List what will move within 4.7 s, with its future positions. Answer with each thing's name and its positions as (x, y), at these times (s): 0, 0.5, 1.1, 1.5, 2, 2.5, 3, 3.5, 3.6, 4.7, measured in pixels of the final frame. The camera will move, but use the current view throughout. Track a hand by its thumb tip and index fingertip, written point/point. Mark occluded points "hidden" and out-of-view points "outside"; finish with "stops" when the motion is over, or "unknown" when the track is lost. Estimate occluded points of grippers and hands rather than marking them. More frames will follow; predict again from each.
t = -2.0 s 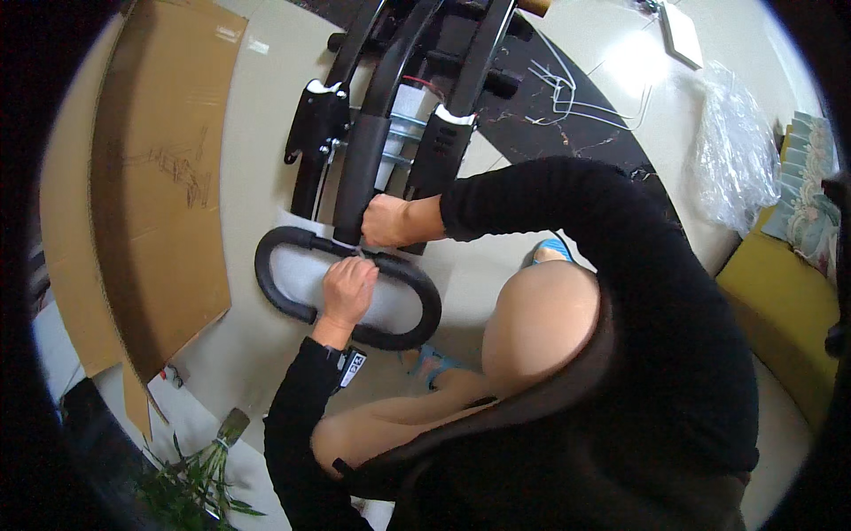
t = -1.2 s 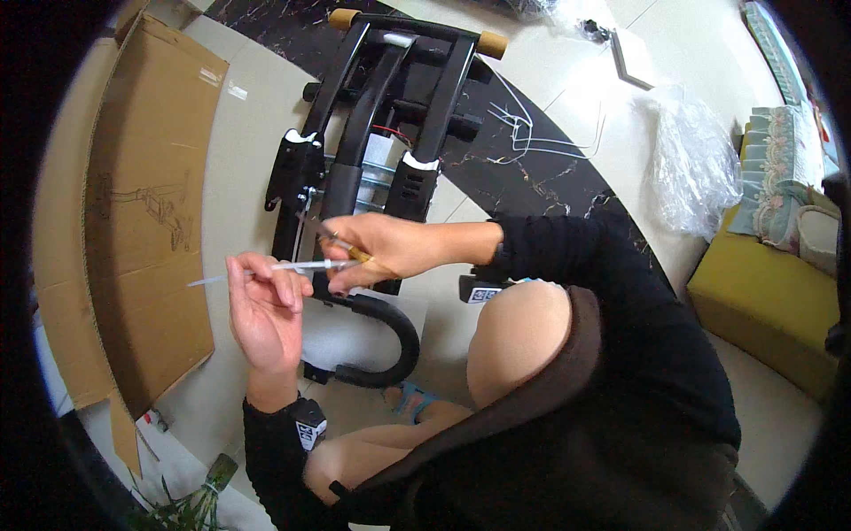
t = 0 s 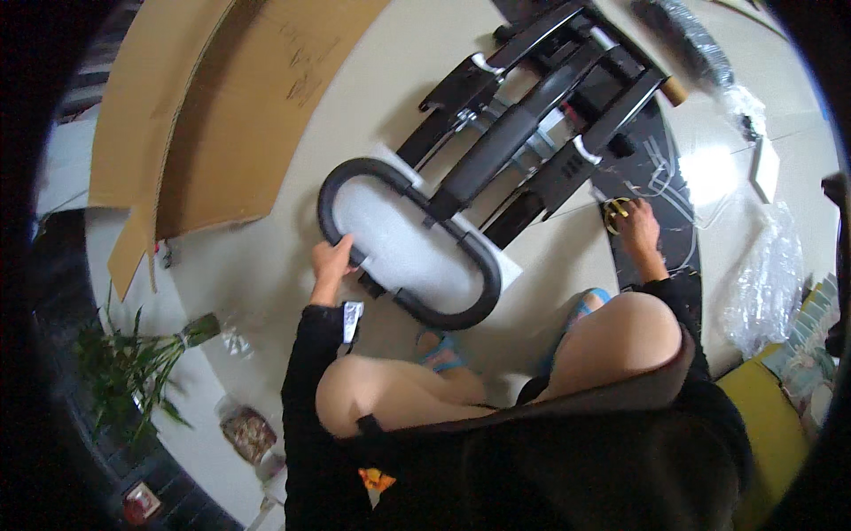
black handlebar post: (487, 157) (490, 154) (474, 144) (462, 139) (443, 131) (442, 155) (428, 182) (427, 182) (423, 179) (391, 114)
left hand: (350, 234)/(348, 249) (337, 235)/(329, 232) (304, 231)/(301, 230) (309, 231)/(310, 235) (304, 235)/(304, 242) (292, 235)/(292, 240) (276, 240)/(278, 245) (277, 244)/(283, 254) (274, 242)/(282, 254) (314, 246)/(328, 256)
right hand: (619, 217)/(623, 206) (522, 228)/(515, 209) (515, 146)/(513, 133) (510, 135)/(496, 128) (515, 149)/(509, 106) (484, 116)/(470, 106) (477, 150)/(458, 133) (476, 142)/(457, 128) (472, 139)/(457, 126) (455, 79)/(436, 75)

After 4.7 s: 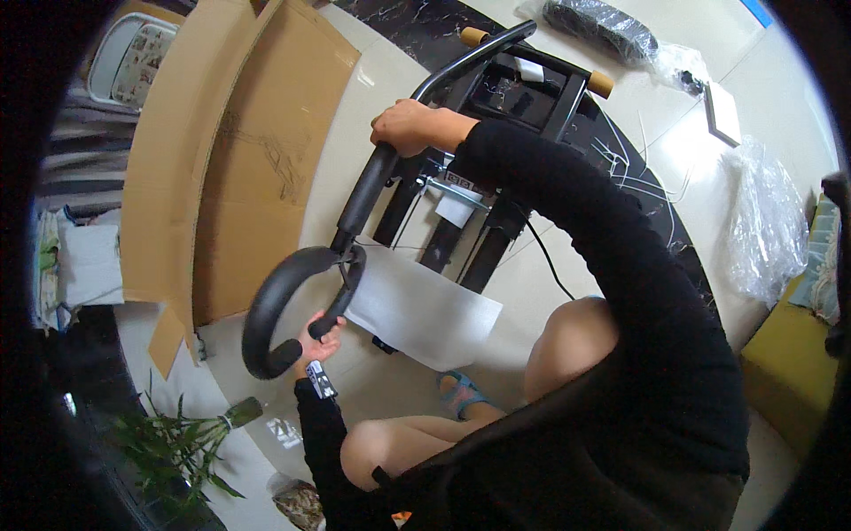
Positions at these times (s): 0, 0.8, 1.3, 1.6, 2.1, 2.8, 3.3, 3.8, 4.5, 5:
black handlebar post: (368, 189) (374, 191) (356, 213) (347, 208) (341, 203) (357, 198) (372, 174) (370, 140) (381, 142) (385, 142)
left hand: (325, 312)/(338, 319) (244, 327)/(272, 299) (234, 307)/(224, 302) (242, 301)/(231, 303) (240, 319)/(231, 323) (246, 316)/(232, 315) (256, 301)/(232, 291) (259, 263)/(229, 246) (288, 266)/(264, 243) (297, 252)/(272, 232)
right hand: (401, 146)/(386, 147) (416, 150)/(395, 155) (367, 168)/(365, 167) (362, 175)/(345, 173) (388, 133)/(384, 141) (395, 121)/(389, 127) (428, 159)/(422, 154) (478, 162)/(470, 160) (523, 150)/(515, 142) (510, 158)/(500, 154)

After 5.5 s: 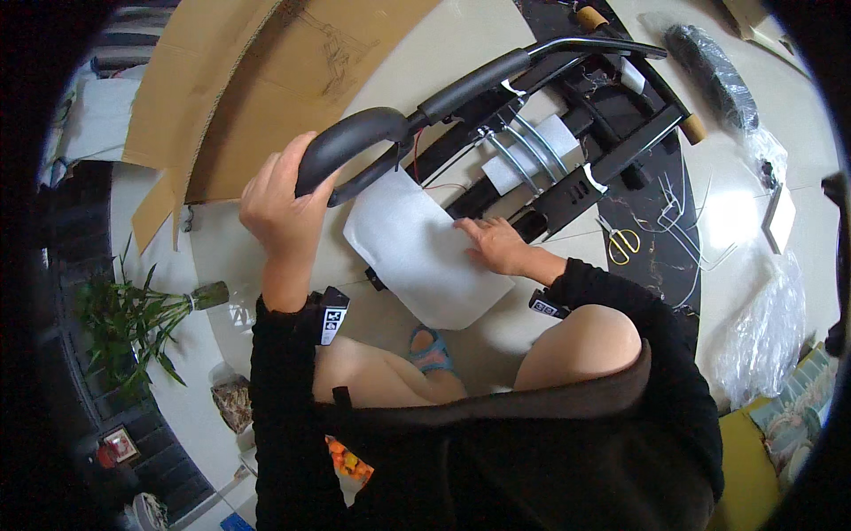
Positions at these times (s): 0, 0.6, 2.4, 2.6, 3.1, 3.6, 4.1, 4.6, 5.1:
black handlebar post: (473, 85) (478, 84) (478, 89) (470, 94) (436, 124) (420, 164) (433, 162) (455, 152) (459, 150)
large white foam sheet: (423, 252) (447, 267) (717, 235) stops
left hand: (329, 164)/(311, 132) (323, 163)/(304, 133) (345, 155)/(325, 124) (337, 174)/(322, 140) (343, 306)/(335, 266) (344, 330)/(353, 313) (294, 238)/(295, 233) (322, 237)/(320, 230) (392, 167)/(405, 180)
right hand: (471, 256)/(459, 230) (538, 246)/(539, 237) (526, 67)/(509, 47) (523, 75)/(514, 65) (477, 101)/(473, 92) (465, 137)/(452, 125) (476, 129)/(460, 117) (503, 122)/(488, 103) (507, 117)/(487, 95)

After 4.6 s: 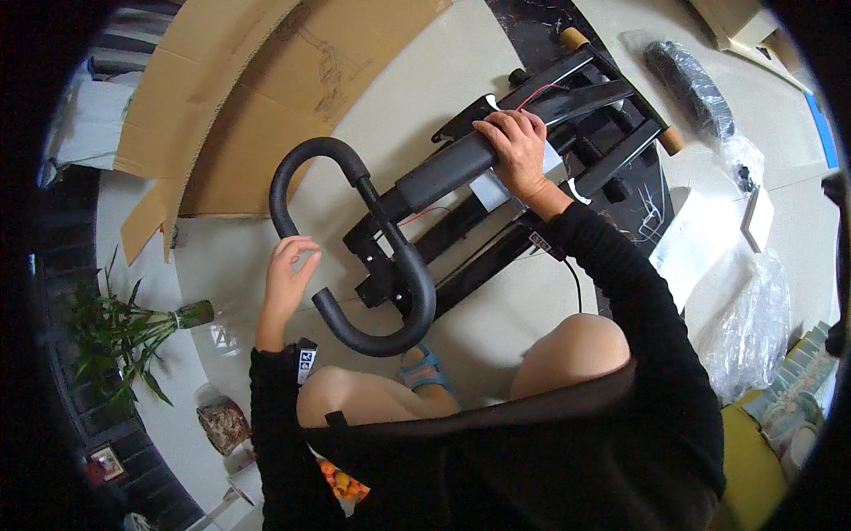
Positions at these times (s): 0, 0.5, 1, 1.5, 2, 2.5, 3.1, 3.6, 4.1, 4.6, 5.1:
black handlebar post: (445, 170) (451, 170) (430, 162) (432, 157) (436, 137) (442, 142) (451, 122) (472, 107) (587, 109) (797, 187) (771, 221)
left hand: (314, 254)/(312, 247) (384, 184)/(396, 198) (341, 158)/(349, 170) (409, 206)/(421, 212) (420, 191)/(429, 195) (447, 222)/(423, 211) (439, 251)/(429, 224) (442, 250)/(425, 209) (441, 253)/(430, 224) (441, 254)/(431, 223) (428, 255)/(419, 222)
right hand: (491, 141)/(478, 122) (495, 136)/(477, 115) (481, 140)/(471, 121) (480, 132)/(473, 120) (479, 123)/(471, 107) (473, 130)/(470, 114) (477, 109)/(474, 98) (505, 94)/(497, 77) (603, 135)/(606, 103) (781, 219)/(801, 229) (751, 248)/(764, 257)

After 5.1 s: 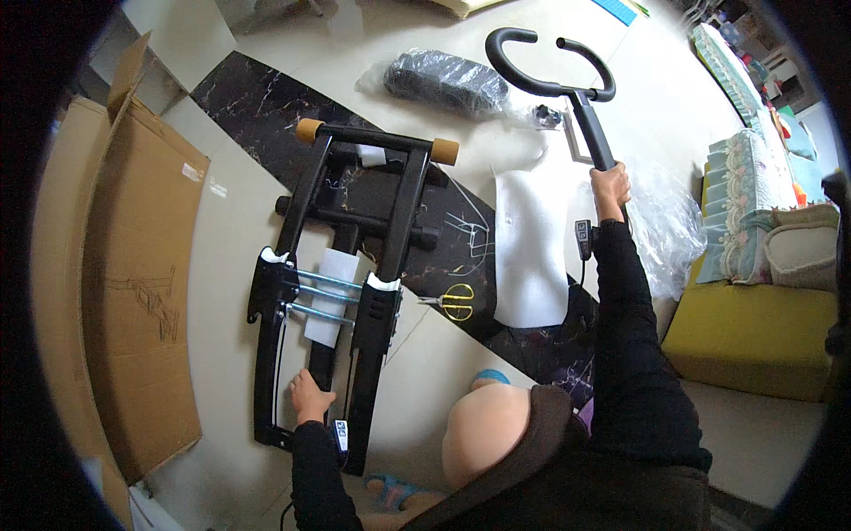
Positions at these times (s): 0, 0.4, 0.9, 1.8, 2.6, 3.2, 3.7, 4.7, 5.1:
black handlebar post: (594, 137) (592, 177) (579, 196) (565, 204) stops
black folding exercise machine frame: (326, 296) (326, 296) (326, 296) (319, 306) (297, 304) (209, 330) (146, 490) (123, 458) (151, 421)
left hand: (331, 396)/(305, 374) (333, 397)/(307, 375) (338, 396)/(309, 373) (300, 452)/(311, 450) (295, 447)/(317, 455) (222, 426)/(208, 416) (308, 418)/(211, 431) (148, 432)/(95, 413) unknown
right hand: (596, 171)/(614, 166) (603, 207)/(618, 194) (586, 223)/(607, 209) (412, 187)/(408, 173) (397, 138)/(395, 147) (234, 86)/(242, 94) unknown

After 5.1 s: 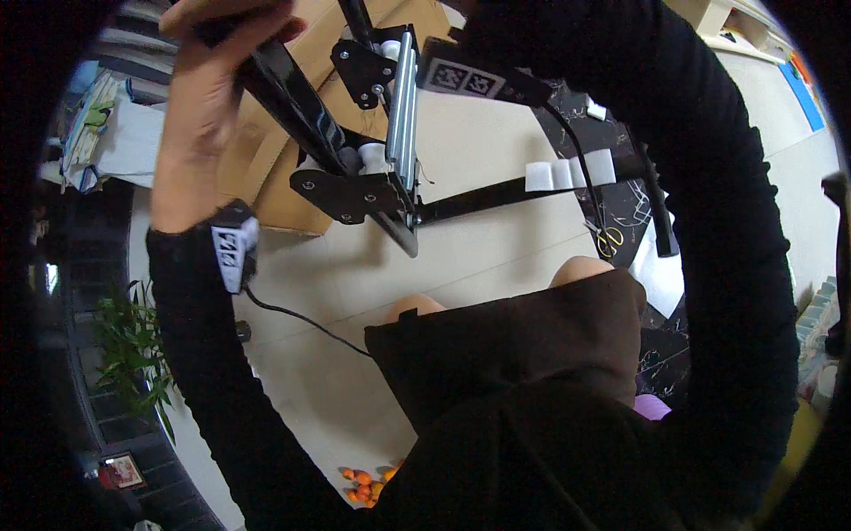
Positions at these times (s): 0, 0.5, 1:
black folding exercise machine frame: (402, 126) (393, 128) (359, 137)
left hand: (246, 19)/outside (150, 44)/(177, 33) (106, 119)/(128, 106)
right hand: outside (179, 47)/(169, 11) (644, 92)/(641, 43)

